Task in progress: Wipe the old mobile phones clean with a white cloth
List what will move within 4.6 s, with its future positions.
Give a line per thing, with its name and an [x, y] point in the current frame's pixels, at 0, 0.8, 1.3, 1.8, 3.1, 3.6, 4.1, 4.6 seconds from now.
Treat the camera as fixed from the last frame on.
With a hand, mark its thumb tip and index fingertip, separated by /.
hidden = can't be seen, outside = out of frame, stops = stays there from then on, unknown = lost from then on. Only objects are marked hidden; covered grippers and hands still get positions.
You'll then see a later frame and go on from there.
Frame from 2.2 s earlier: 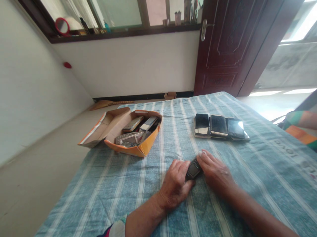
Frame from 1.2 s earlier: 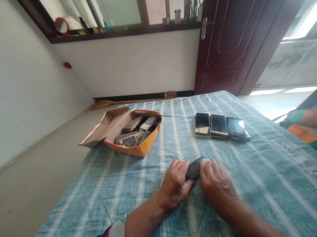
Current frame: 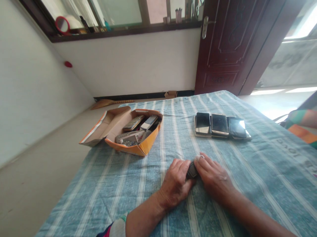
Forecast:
black keypad mobile phone: [193, 169] [195, 169] [193, 171] [190, 175] [193, 168] [190, 175] [192, 171] [196, 167]
white cloth: [199, 158] [200, 157] [196, 157] [189, 162] [192, 163] [191, 162] hidden hidden
left hand: [191, 178]/[194, 165] [192, 179]/[195, 168] [193, 178]/[195, 165] [192, 176]/[189, 159] [195, 177]/[193, 160] [192, 176]/[191, 159] [193, 177]/[194, 162] [193, 179]/[194, 173]
right hand: [201, 168]/[194, 161] [205, 161]/[198, 159] [200, 166]/[191, 167] [193, 173]/[187, 176] [193, 177]/[185, 177] [193, 174]/[182, 169] [201, 166]/[191, 164] [206, 161]/[198, 158]

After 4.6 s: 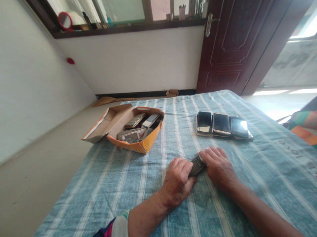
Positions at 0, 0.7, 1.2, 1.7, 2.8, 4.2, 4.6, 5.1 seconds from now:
black keypad mobile phone: [197, 166] [197, 165] [197, 165] [199, 162] [195, 165] [192, 170] [195, 167] [199, 161]
white cloth: hidden hidden hidden hidden [192, 166] [194, 162] [202, 156] [193, 165]
left hand: [194, 177]/[194, 171] [194, 177]/[193, 174] [192, 176]/[194, 171] [196, 174]/[195, 161] [189, 176]/[194, 157] stops
right hand: [207, 160]/[199, 156] [207, 161]/[204, 161] [208, 164]/[206, 169] [199, 171]/[195, 169] [196, 177]/[186, 165] [198, 173]/[189, 164] [207, 165]/[200, 156] [195, 178]/[187, 168]

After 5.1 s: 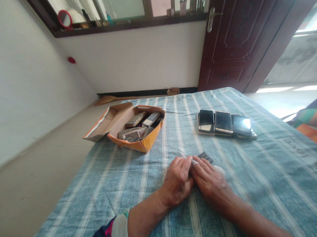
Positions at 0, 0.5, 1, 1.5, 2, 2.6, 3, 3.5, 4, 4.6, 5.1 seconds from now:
black keypad mobile phone: [201, 160] [195, 167] [196, 166] [193, 168] [197, 165] [198, 164] [193, 169] [196, 166] [198, 164] [196, 165] [196, 160]
white cloth: [195, 164] [201, 156] [202, 158] [196, 158] [205, 154] [208, 155] [196, 163] [202, 157] [195, 163] [205, 155] [210, 153]
left hand: [193, 174]/[194, 158] [194, 176]/[194, 158] [195, 177]/[194, 158] [193, 175]/[194, 155] [195, 177]/[194, 158] [195, 177]/[196, 159] [195, 176]/[195, 159] [194, 176]/[195, 158] [195, 175]/[195, 159] [193, 176]/[194, 158] [188, 169]/[192, 156]
right hand: [196, 177]/[188, 167] [206, 165]/[199, 156] [206, 163]/[200, 155] [201, 167]/[193, 159] [209, 159]/[202, 153] [213, 160]/[208, 160] [201, 170]/[195, 161] [207, 164]/[200, 157] [199, 173]/[192, 163] [209, 160]/[203, 152] [211, 155]/[206, 153]

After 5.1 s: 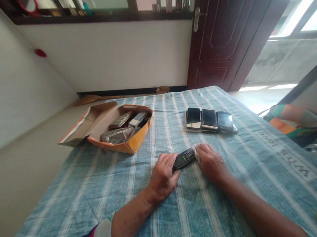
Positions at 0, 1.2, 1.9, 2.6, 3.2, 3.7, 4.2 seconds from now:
black keypad mobile phone: [184, 159] [182, 161] [182, 157] [182, 161] [183, 158] [181, 152] [179, 154]
white cloth: [197, 151] [190, 157] [188, 159] [187, 151] [179, 153] [173, 154] [187, 145]
left hand: [176, 168]/[180, 155] [178, 170]/[181, 157] [177, 167]/[177, 151] [180, 169]/[179, 149] [179, 167]/[179, 149] [171, 161]/[172, 146] [175, 164]/[173, 148]
right hand: [198, 152]/[194, 151] [192, 167]/[186, 159] [190, 168]/[183, 162] [188, 159]/[183, 154] [193, 154]/[187, 152] [171, 165]/[167, 164] [192, 150]/[185, 148]

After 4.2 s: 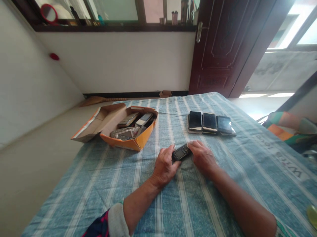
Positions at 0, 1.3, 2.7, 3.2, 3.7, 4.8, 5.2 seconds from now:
black keypad mobile phone: [181, 152] [182, 151] [185, 154] [182, 159] [183, 160] [178, 158] [177, 158]
white cloth: [189, 144] [180, 154] [194, 147] [190, 149] [185, 151] hidden hidden
left hand: [177, 161]/[176, 146] [176, 160]/[176, 146] [186, 170]/[182, 165] [180, 162]/[179, 144] [182, 167]/[182, 145] [183, 164]/[177, 144] [182, 163]/[178, 145]
right hand: [193, 149]/[187, 148] [182, 163]/[174, 160] [198, 147]/[189, 147] [188, 154]/[178, 155] [190, 151]/[182, 151] [186, 160]/[184, 164] [183, 160]/[181, 163]

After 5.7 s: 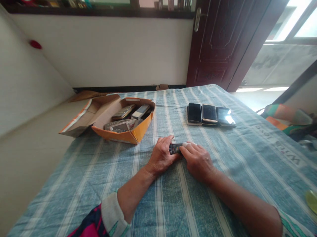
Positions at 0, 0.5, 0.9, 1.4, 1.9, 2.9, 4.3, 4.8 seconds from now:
black keypad mobile phone: [177, 148] [177, 148] [178, 148] [177, 149] [172, 150] hidden hidden [174, 154]
white cloth: [185, 145] [185, 145] [190, 146] [190, 150] [184, 150] [180, 153] [184, 151] [186, 149]
left hand: [179, 152]/[175, 137] [179, 155]/[174, 137] [179, 155]/[173, 138] [186, 155]/[176, 139] [178, 150]/[178, 139] [176, 146]/[177, 146] [177, 149]/[184, 147] [178, 145]/[177, 143]
right hand: [184, 152]/[180, 153] [188, 148]/[184, 150] [191, 145]/[186, 144] [186, 143]/[185, 141] [186, 146]/[182, 138] [183, 154]/[177, 148] [184, 147]/[183, 145] [188, 144]/[186, 144]

